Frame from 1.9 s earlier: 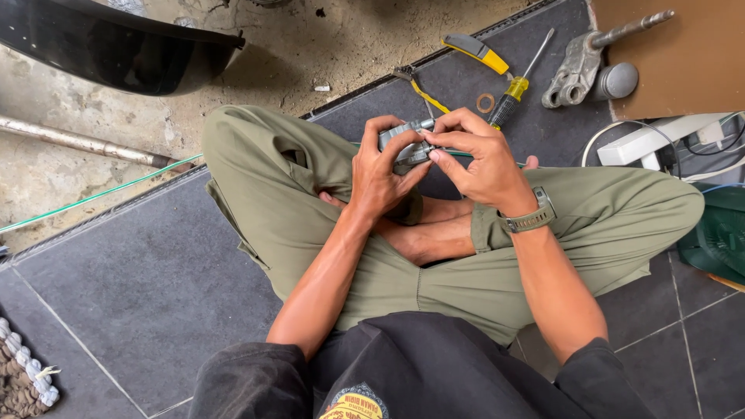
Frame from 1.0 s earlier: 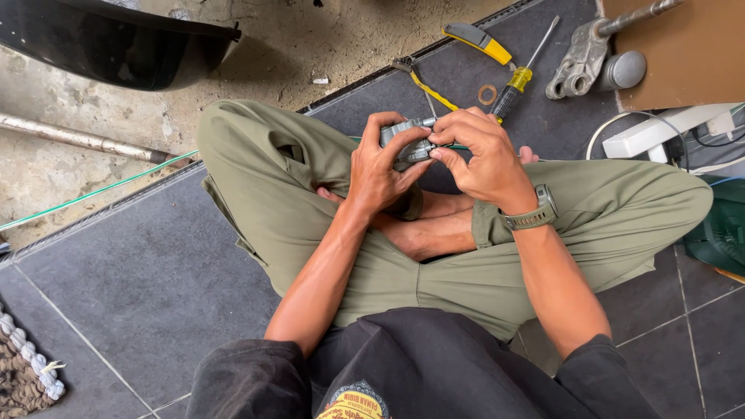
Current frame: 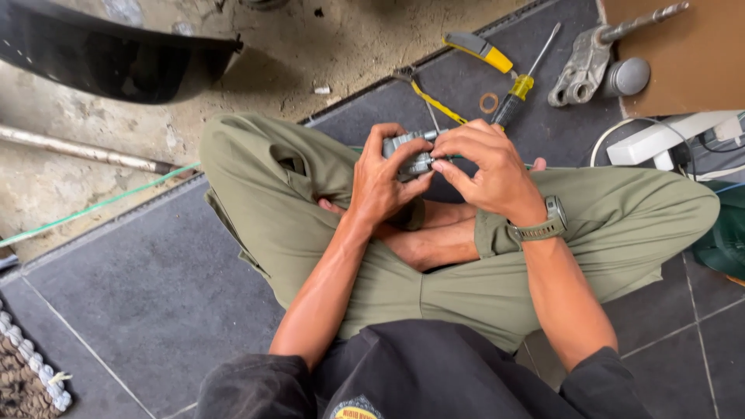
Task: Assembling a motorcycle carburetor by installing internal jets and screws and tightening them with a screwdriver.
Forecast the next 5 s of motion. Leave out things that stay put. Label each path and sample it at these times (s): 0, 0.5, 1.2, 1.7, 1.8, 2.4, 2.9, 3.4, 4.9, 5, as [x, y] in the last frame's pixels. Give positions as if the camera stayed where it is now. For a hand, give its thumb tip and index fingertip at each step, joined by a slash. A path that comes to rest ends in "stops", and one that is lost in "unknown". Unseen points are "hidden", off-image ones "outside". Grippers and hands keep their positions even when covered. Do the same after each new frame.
silver metal carburetor body: [410, 155] [407, 156] [406, 160] [405, 160] [405, 160] [409, 160] [409, 150] [413, 153] [433, 175] [433, 176]
yellow and black screwdriver: [521, 87] [521, 87] [521, 87] [521, 87] [521, 87] [521, 87] [516, 105] [525, 99] [574, 120] [573, 120]
left hand: [433, 170]/[429, 147] [432, 171]/[425, 145] [427, 171]/[422, 142] [428, 172]/[422, 142] [427, 171]/[421, 142] [432, 174]/[425, 145] [403, 161]/[401, 135] [410, 165]/[407, 139] [431, 189]/[435, 163] [431, 190]/[435, 164]
right hand: [437, 161]/[434, 157] [442, 160]/[435, 147] [437, 153]/[431, 151] [440, 155]/[434, 151] [442, 153]/[433, 150] [440, 159]/[442, 152] [519, 124]/[507, 104] [533, 119]/[515, 97] [544, 141]/[531, 107] [540, 141]/[529, 107]

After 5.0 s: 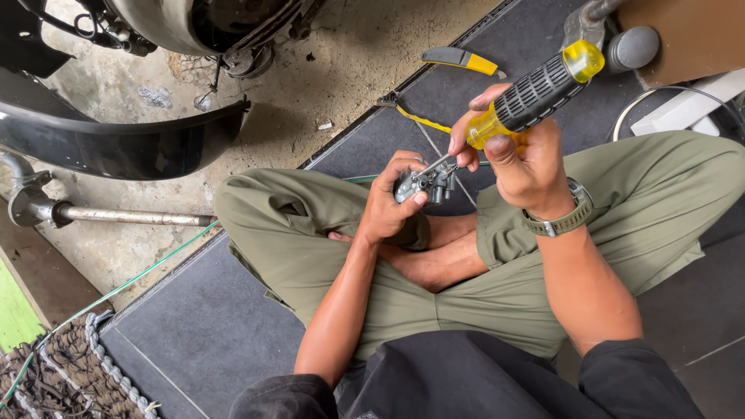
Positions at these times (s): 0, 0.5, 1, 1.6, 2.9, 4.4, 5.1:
yellow and black screwdriver: [512, 113] [499, 118] [477, 121] [471, 127] [511, 92] [489, 120] [469, 126]
left hand: [425, 198]/[424, 172] [426, 200]/[425, 175] [429, 200]/[428, 176] [427, 197]/[423, 172] [411, 194]/[415, 168] stops
right hand: [487, 141]/[476, 106] [474, 153]/[455, 115] [431, 160]/[430, 149] [431, 160]/[426, 153] [464, 136]/[456, 136] [433, 161]/[442, 149] [435, 158]/[431, 151]

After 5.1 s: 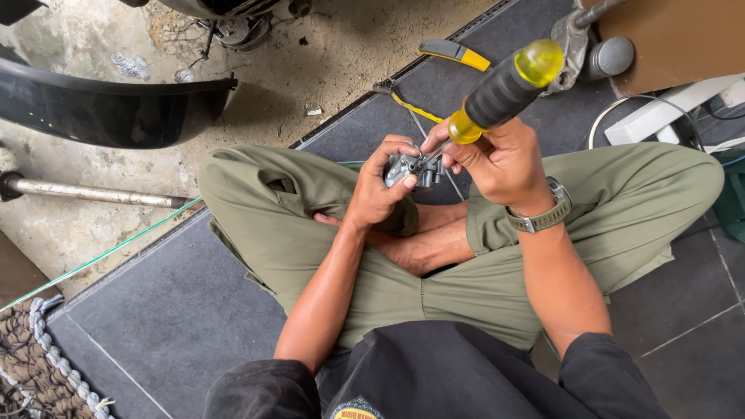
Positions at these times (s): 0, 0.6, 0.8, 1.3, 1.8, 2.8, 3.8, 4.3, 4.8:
yellow and black screwdriver: [485, 109] [494, 120] [491, 113] [490, 112] [489, 109] [494, 113] [512, 106] [509, 105] [495, 112]

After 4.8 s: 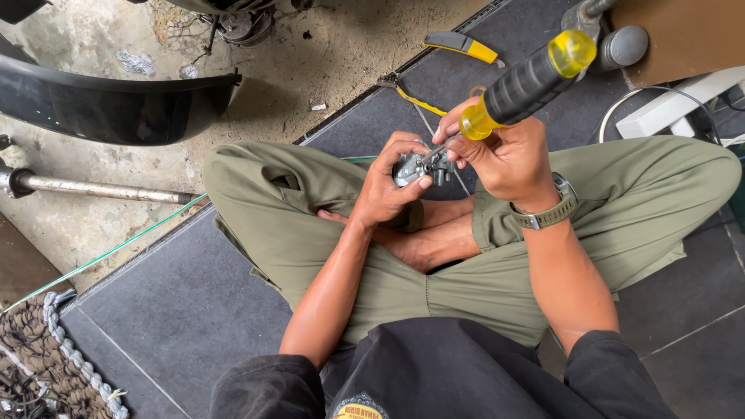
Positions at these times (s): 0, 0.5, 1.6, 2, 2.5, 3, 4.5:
silver metal carburetor body: [423, 169] [422, 168] [422, 169] [421, 166] [422, 167] [422, 170] [407, 155]
yellow and black screwdriver: [499, 105] [506, 115] [504, 112] [512, 114] [509, 118] [500, 109] [495, 116]
left hand: [433, 182]/[428, 155] [432, 180]/[428, 153] [432, 180]/[428, 154] [432, 179]/[427, 152] [433, 179]/[425, 153] [435, 184]/[431, 157] [433, 169]/[408, 130]
right hand: [448, 134]/[451, 129] [449, 142]/[450, 134] [426, 143]/[446, 140] [450, 140]/[442, 129] [432, 156]/[441, 138] [448, 145]/[442, 133] [467, 143]/[452, 91]

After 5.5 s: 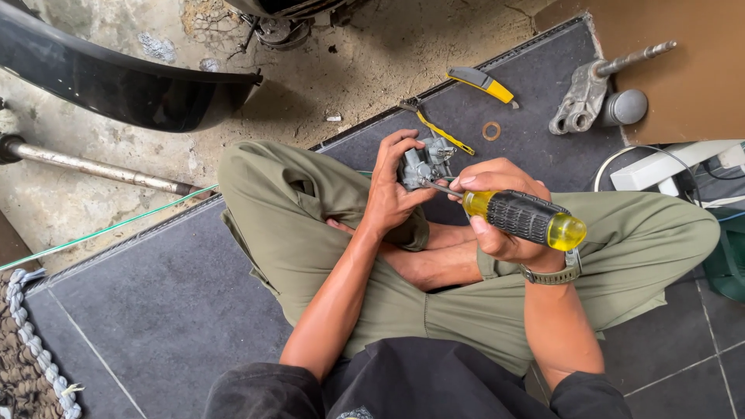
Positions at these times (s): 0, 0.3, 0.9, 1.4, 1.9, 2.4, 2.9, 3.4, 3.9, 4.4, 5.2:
silver metal carburetor body: [426, 164] [425, 161] [412, 155] [410, 156] [410, 157] [396, 148] [426, 166] [438, 178] [432, 150] [380, 113] [354, 118]
yellow and black screwdriver: [498, 209] [496, 209] [492, 218] [490, 223] [489, 226] [529, 230] [494, 154] [491, 160] [489, 149] [494, 162] [443, 187]
left hand: [446, 184]/[422, 146] [445, 180]/[422, 148] [432, 166]/[404, 151] [432, 169]/[403, 155] [431, 169]/[401, 158] [423, 159]/[388, 152] [443, 183]/[429, 172] [437, 193]/[447, 168] [396, 138]/[408, 109] [339, 87]/[354, 84] [309, 101]/[337, 103]
right hand: [466, 214]/[464, 183] [458, 217]/[475, 185] [460, 219]/[473, 184] [455, 219]/[461, 197] [451, 225]/[475, 204] [489, 221]/[522, 199] [478, 154]/[485, 135] [457, 158]/[483, 133] [455, 149]/[489, 121] [468, 253]/[494, 129] [446, 208]/[442, 174]

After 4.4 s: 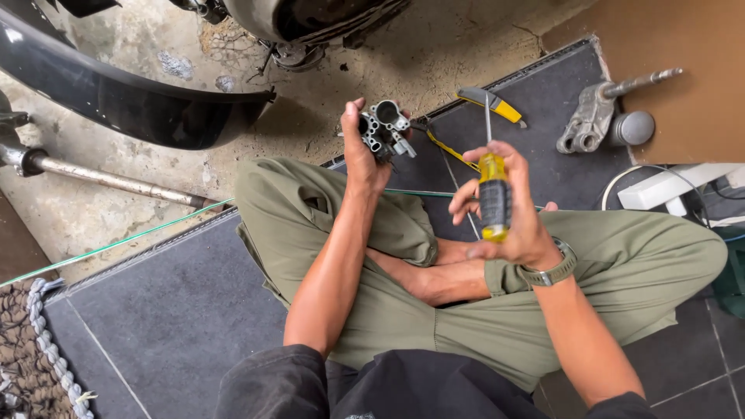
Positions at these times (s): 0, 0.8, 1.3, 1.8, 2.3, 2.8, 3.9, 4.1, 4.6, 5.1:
silver metal carburetor body: [385, 128] [360, 132] stops
yellow and black screwdriver: [492, 175] [445, 198] [441, 195] [445, 188] [442, 186] [441, 186] [435, 195] stops
left hand: [346, 103]/[361, 100] [318, 116]/[344, 118] [315, 115]/[344, 115] [315, 115]/[344, 114] stops
right hand: [468, 261]/[492, 143] [448, 219]/[444, 186] [440, 210]/[439, 180] [444, 203]/[444, 177] [442, 201]/[440, 178] [440, 201]/[439, 178] [434, 208]/[434, 184] [443, 203]/[435, 193] [434, 210]/[437, 190] [431, 215]/[434, 192]

